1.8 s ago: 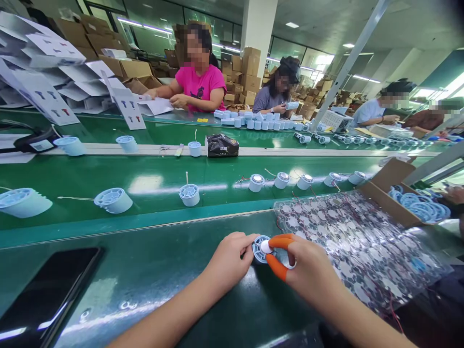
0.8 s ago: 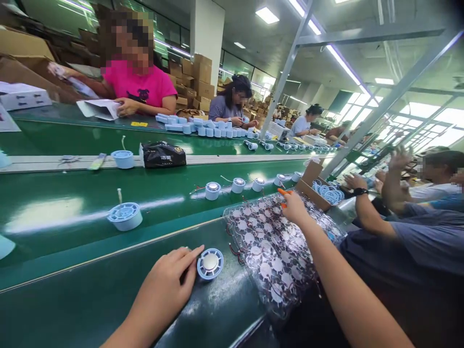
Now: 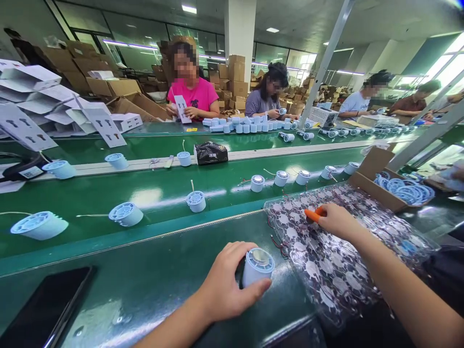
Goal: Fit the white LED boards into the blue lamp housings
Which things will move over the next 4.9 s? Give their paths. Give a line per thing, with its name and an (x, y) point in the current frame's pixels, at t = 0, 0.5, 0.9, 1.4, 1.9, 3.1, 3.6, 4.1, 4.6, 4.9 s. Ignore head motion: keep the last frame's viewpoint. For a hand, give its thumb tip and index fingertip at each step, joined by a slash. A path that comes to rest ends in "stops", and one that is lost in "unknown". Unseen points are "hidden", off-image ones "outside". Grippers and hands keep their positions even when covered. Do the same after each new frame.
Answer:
blue round lamp housing: (258, 268) (247, 188) (244, 190) stops
blue round lamp housing: (196, 201) (196, 201) (208, 201) (247, 238) (245, 238) (248, 247) (250, 247) (247, 246) stops
white LED board: (260, 257) (247, 184) (244, 186) stops
white LED board: (310, 218) (310, 221) (313, 218) (314, 225) (319, 227) (256, 241) (253, 244) (250, 245) stops
left hand: (269, 285)/(264, 258) (245, 196)/(238, 184) (211, 207)/(210, 195) (235, 234)/(242, 239) (235, 231)/(238, 234) (239, 240)/(246, 236) (243, 246)/(256, 244) (243, 248)/(256, 243) (255, 265)/(252, 249) (254, 265)/(249, 252)
right hand: (313, 217)/(315, 219) (315, 228)/(304, 214) (310, 221)/(313, 217) (320, 230)/(305, 222) (322, 235)/(313, 226) (265, 252)/(256, 244) (256, 255)/(249, 247) stops

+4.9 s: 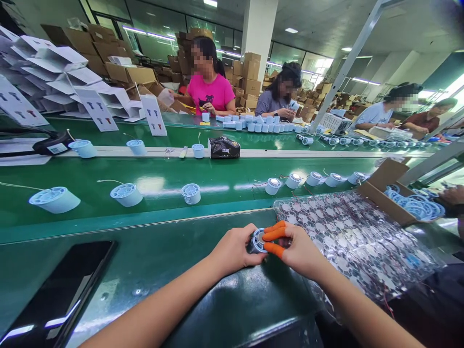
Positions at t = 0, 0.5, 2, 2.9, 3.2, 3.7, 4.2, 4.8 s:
blue round lamp housing: (259, 242) (263, 232) (284, 237) (300, 234) (286, 242) (264, 187) (277, 176) (277, 176)
blue round lamp housing: (191, 193) (191, 193) (191, 193) (191, 193) (191, 193) (191, 193) (251, 206) (286, 224)
white LED board: (260, 240) (264, 230) (286, 234) (302, 232) (288, 235) (265, 183) (278, 172) (278, 172)
white LED board: hidden hidden hidden hidden (395, 290) (343, 210) (295, 207) (279, 218)
left hand: (263, 257)/(258, 245) (260, 244)/(253, 231) (270, 259)/(268, 242) (267, 250)/(262, 230) (273, 259)/(269, 239) (256, 198)/(256, 186) (236, 212)/(238, 206) (248, 226)/(258, 233)
right hand: (266, 247)/(263, 241) (268, 240)/(271, 215) (269, 243)/(261, 232) (351, 249)/(337, 234) (391, 298)/(379, 279) (345, 213)/(338, 200) (293, 214)/(292, 200) (277, 228)/(278, 212)

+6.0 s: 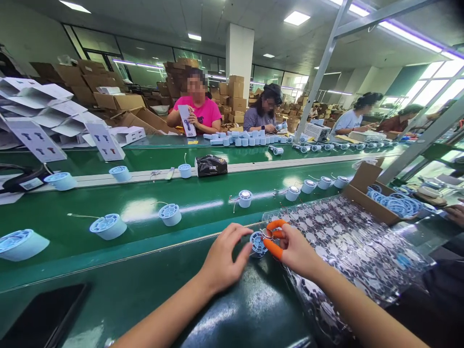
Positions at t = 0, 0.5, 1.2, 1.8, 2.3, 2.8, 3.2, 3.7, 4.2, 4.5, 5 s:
blue round lamp housing: (259, 244) (260, 248) (252, 249) (253, 249) (254, 251) (253, 253) (254, 250) (253, 254) (263, 249) (262, 248) (266, 252)
white LED board: (267, 232) (267, 232) (260, 247) (263, 246) (265, 245) (256, 248) (255, 249) (254, 252) (264, 246) (263, 251) (267, 243)
white LED board: hidden hidden hidden hidden hidden hidden hidden hidden hidden (348, 221) (318, 228)
left hand: (251, 247)/(255, 238) (256, 258)/(257, 253) (239, 235)/(234, 238) (235, 246)/(249, 236) (232, 254)/(241, 249) (240, 247)/(252, 242) (243, 251)/(254, 251) (253, 266)/(258, 260) (255, 261)/(255, 253) (254, 261)/(260, 236) (260, 265)/(258, 246)
right hand: (265, 243)/(268, 234) (265, 245)/(266, 230) (264, 258)/(261, 243) (266, 259)/(260, 241) (266, 257)/(261, 239) (264, 257)/(258, 247) (260, 260)/(254, 249) (261, 256)/(257, 252) (269, 243)/(267, 232) (346, 219)/(349, 213) (315, 234)/(315, 228)

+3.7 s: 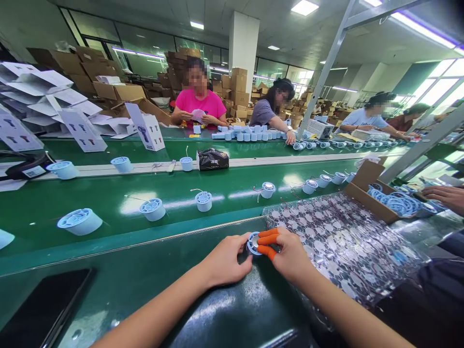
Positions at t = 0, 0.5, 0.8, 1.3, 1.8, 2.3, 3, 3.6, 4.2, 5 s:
blue round lamp housing: (255, 245) (271, 239) (270, 238) (279, 241) (267, 204) (261, 190) stops
blue round lamp housing: (204, 201) (204, 201) (204, 201) (204, 201) (204, 201) (228, 197) (241, 239) (256, 245) stops
white LED board: (257, 243) (272, 237) (271, 240) (281, 232) (267, 201) (262, 186) stops
white LED board: hidden hidden (350, 218) (321, 223) (303, 234) (308, 234) (296, 238) (283, 232) (261, 239) (254, 241)
left hand: (254, 257)/(259, 251) (256, 252)/(256, 245) (255, 252)/(262, 229) (261, 256)/(259, 238) (257, 216)/(251, 205) (228, 201)/(227, 187) (235, 223)/(237, 225) (246, 239)/(258, 220) (241, 232)/(248, 233) (242, 245)/(251, 247)
right hand: (262, 248)/(258, 244) (270, 236)/(268, 226) (347, 215)/(351, 209) (315, 229)/(316, 223) (301, 242)/(294, 234) (302, 242)/(298, 233) (300, 247)/(293, 234) (285, 243)/(279, 227) (268, 245)/(259, 235) (259, 247)/(253, 244)

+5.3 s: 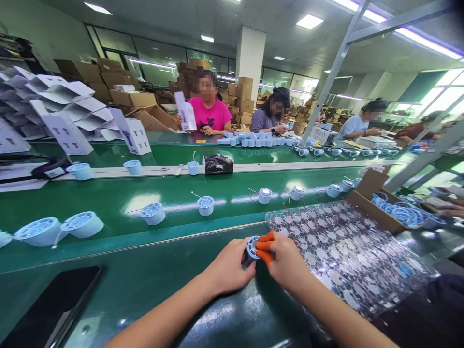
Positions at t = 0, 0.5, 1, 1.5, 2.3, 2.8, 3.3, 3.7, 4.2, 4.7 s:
blue round lamp housing: (253, 248) (256, 249) (263, 256) (261, 219) (258, 196) stops
blue round lamp housing: (206, 205) (206, 205) (206, 205) (206, 205) (251, 227) (265, 246) (264, 258) (260, 261) stops
white LED board: (255, 246) (261, 254) (267, 252) (263, 216) (258, 192) stops
white LED board: hidden hidden (334, 219) (302, 230) (302, 231) (289, 235) (290, 232) (265, 248) (262, 254) (261, 255)
left hand: (251, 263)/(255, 257) (248, 255)/(260, 236) (265, 269)/(265, 247) (259, 226)/(250, 219) (240, 232)/(232, 217) (245, 238)/(249, 240) (248, 252)/(260, 243) (247, 241)/(252, 246) (247, 257)/(257, 256) (248, 258)/(258, 260)
right hand: (259, 252)/(251, 249) (337, 220)/(333, 211) (337, 220)/(330, 218) (303, 224)/(301, 227) (287, 237)/(287, 224) (284, 240)/(284, 232) (285, 237)/(281, 228) (269, 260)/(264, 247) (270, 262)/(262, 254) (264, 264)/(258, 257)

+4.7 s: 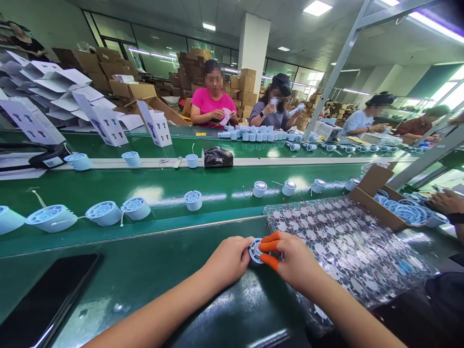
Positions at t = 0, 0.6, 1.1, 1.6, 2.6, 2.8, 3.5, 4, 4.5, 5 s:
blue round lamp housing: (257, 251) (265, 255) (266, 248) (267, 250) (258, 192) stops
blue round lamp housing: (193, 200) (193, 200) (193, 200) (193, 200) (193, 200) (224, 198) (255, 236) stops
white LED board: (259, 248) (275, 254) (275, 244) (270, 222) (261, 187) stops
white LED board: hidden hidden hidden hidden (305, 230) (306, 231) (266, 232) (267, 231) (266, 231) (257, 234)
left hand: (246, 251)/(257, 253) (259, 268)/(262, 253) (261, 258)/(257, 246) (257, 264)/(265, 242) (252, 197)/(244, 189) (234, 195)/(227, 192) (244, 222)/(245, 225) (239, 231)/(243, 226) (248, 227)/(252, 227) (243, 236)/(247, 244)
right hand: (263, 257)/(256, 250) (260, 257)/(257, 251) (307, 223)/(302, 214) (366, 213)/(362, 212) (301, 236)/(303, 233) (304, 238)/(302, 230) (262, 239)/(261, 228) (266, 238)/(265, 229) (263, 241)/(258, 227) (257, 242)/(254, 235)

